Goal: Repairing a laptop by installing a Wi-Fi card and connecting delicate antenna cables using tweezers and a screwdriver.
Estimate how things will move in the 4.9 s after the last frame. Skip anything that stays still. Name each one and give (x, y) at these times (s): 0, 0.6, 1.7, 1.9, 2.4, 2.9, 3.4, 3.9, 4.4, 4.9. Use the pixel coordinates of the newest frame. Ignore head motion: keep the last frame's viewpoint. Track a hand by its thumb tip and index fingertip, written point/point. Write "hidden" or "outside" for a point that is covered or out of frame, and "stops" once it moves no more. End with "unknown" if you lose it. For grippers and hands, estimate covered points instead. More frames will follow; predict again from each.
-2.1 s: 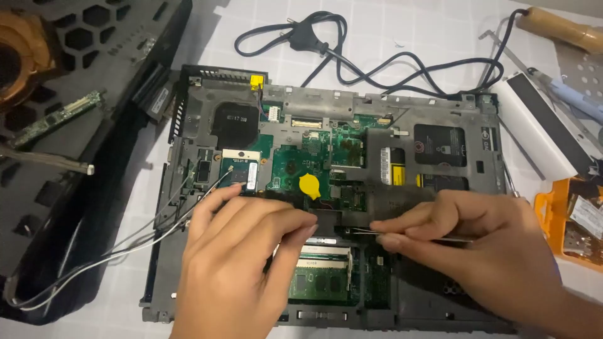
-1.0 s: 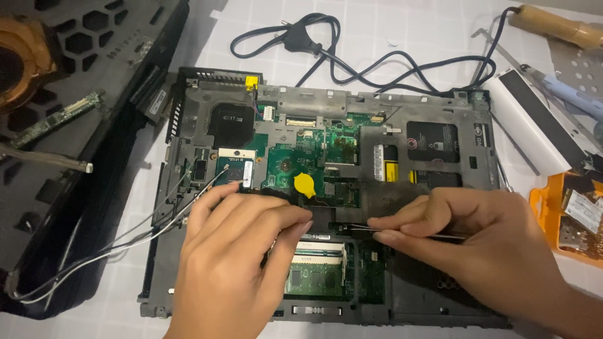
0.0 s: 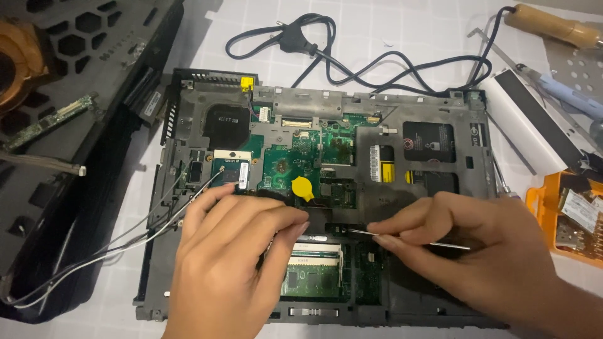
metal tweezers: (407, 239) (404, 239) (396, 236) (398, 237) (398, 230) (402, 225) (406, 230) (415, 250) (412, 257) (395, 262)
left hand: (295, 224)/(302, 224) (295, 222)/(299, 225) (291, 224)/(298, 221) (291, 224)/(298, 224) (321, 239)/(335, 219) (311, 221)/(328, 219) (318, 215)/(343, 208) (328, 228)/(333, 212) (333, 234)/(303, 237) (333, 235)/(327, 218)
right hand: (389, 245)/(408, 256) (379, 247)/(408, 254) (377, 239)/(408, 261) (381, 241)/(410, 264) (377, 234)/(407, 252) (379, 230)/(408, 240) (381, 241)/(406, 244) (388, 254)/(423, 267) (389, 260)/(424, 273) (385, 269)/(431, 281)

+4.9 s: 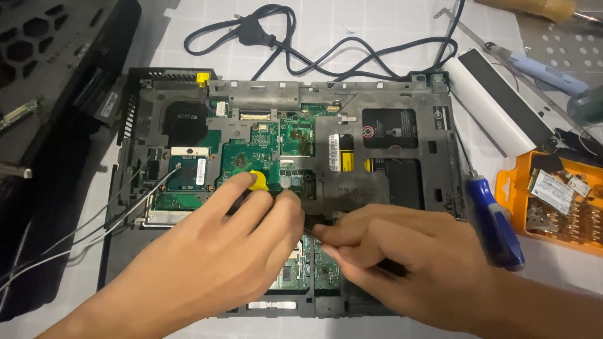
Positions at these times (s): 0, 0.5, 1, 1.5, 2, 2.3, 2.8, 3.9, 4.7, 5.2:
metal tweezers: (339, 251) (328, 254) (315, 246) (313, 245) (315, 240) (314, 241) (318, 243) (322, 246) stops
left hand: (285, 227)/(281, 210) (286, 224)/(285, 206) (282, 221)/(289, 207) (279, 216)/(276, 212) (283, 210)/(273, 220) (280, 212)/(270, 226) (278, 215)/(270, 224) (268, 219)/(271, 238) (270, 228)/(273, 241) (267, 220)/(272, 239)
right hand: (330, 258)/(373, 269) (333, 264)/(365, 276) (338, 269)/(345, 272) (331, 274)/(349, 279) (331, 261)/(352, 271) (331, 264)/(346, 269) (334, 265)/(349, 272) (330, 260)/(362, 273) stops

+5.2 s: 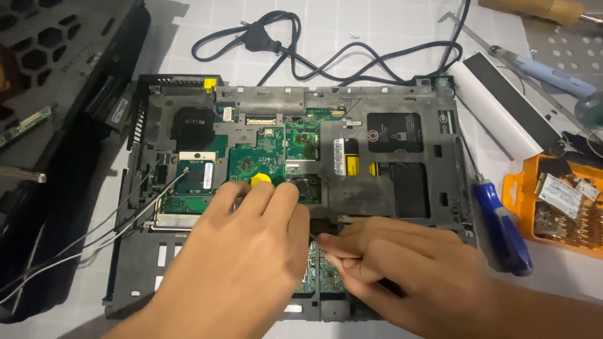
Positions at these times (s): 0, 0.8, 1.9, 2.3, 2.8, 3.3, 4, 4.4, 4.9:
left hand: (274, 224)/(279, 243) (289, 230)/(287, 234) (288, 224)/(291, 249) (290, 227)/(291, 250) (296, 228)/(302, 233) (298, 227)/(302, 236) (289, 230)/(295, 236) (294, 222)/(291, 257) (300, 230)/(302, 240)
right hand: (337, 265)/(366, 278) (337, 265)/(368, 275) (340, 264)/(379, 281) (340, 268)/(382, 282) (344, 264)/(383, 281) (342, 265)/(379, 279) (341, 266)/(380, 284) stops

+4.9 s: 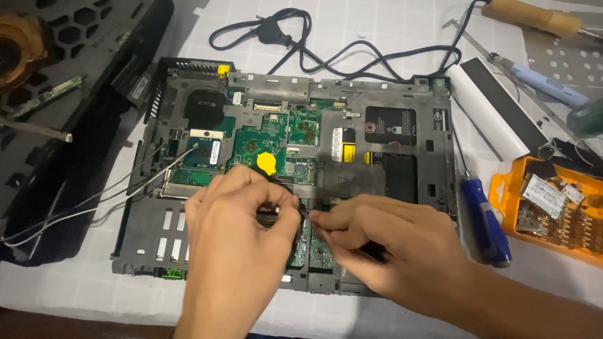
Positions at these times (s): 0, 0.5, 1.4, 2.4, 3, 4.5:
left hand: (291, 206)/(292, 216) (292, 204)/(294, 211) (293, 203)/(294, 212) (263, 179)/(267, 204) (257, 201)/(281, 206) (247, 212)/(282, 214)
right hand: (323, 241)/(356, 257) (324, 240)/(355, 253) (322, 238)/(352, 253) (334, 237)/(356, 251) (326, 236)/(350, 250) (326, 238)/(348, 250)

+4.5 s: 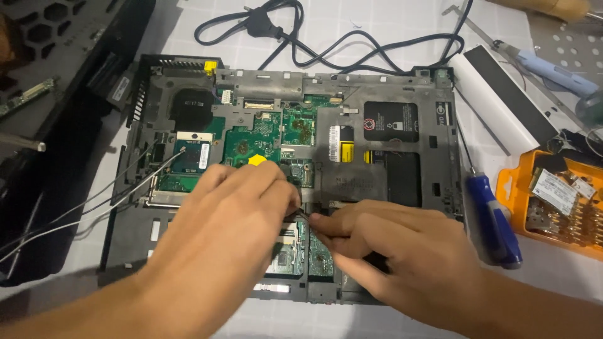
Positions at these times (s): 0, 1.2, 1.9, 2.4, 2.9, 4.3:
metal tweezers: (325, 234) (329, 236) (329, 233) (331, 232) (330, 232) (350, 232)
left hand: (244, 219)/(281, 220) (289, 222)/(288, 204) (274, 228)/(292, 212) (272, 234)/(290, 213) (268, 233)/(292, 213) (259, 230)/(285, 209)
right hand: (329, 247)/(353, 259) (328, 246)/(358, 258) (328, 245)/(353, 256) (331, 242)/(331, 242) (330, 244)/(343, 250) (334, 241)/(357, 249)

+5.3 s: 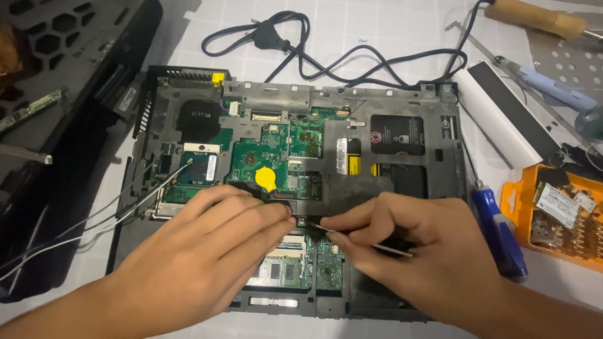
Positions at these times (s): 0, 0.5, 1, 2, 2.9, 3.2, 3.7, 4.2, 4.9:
metal tweezers: (360, 240) (360, 235) (359, 238) (360, 230) (357, 228) (361, 224) (397, 158) (431, 122) (336, 191)
left hand: (271, 246)/(294, 225) (269, 248)/(293, 228) (270, 247)/(293, 227) (275, 252)/(297, 230) (283, 247)/(296, 229) (290, 251)/(293, 224) (239, 205)/(263, 179) (255, 212)/(276, 205) (256, 213)/(279, 197)
right hand: (340, 247)/(365, 259) (339, 239)/(370, 254) (337, 242)/(368, 257) (340, 234)/(364, 247) (335, 232)/(364, 248) (336, 231)/(367, 244) (393, 157)/(397, 164) (421, 115)/(435, 124) (314, 197)/(308, 188)

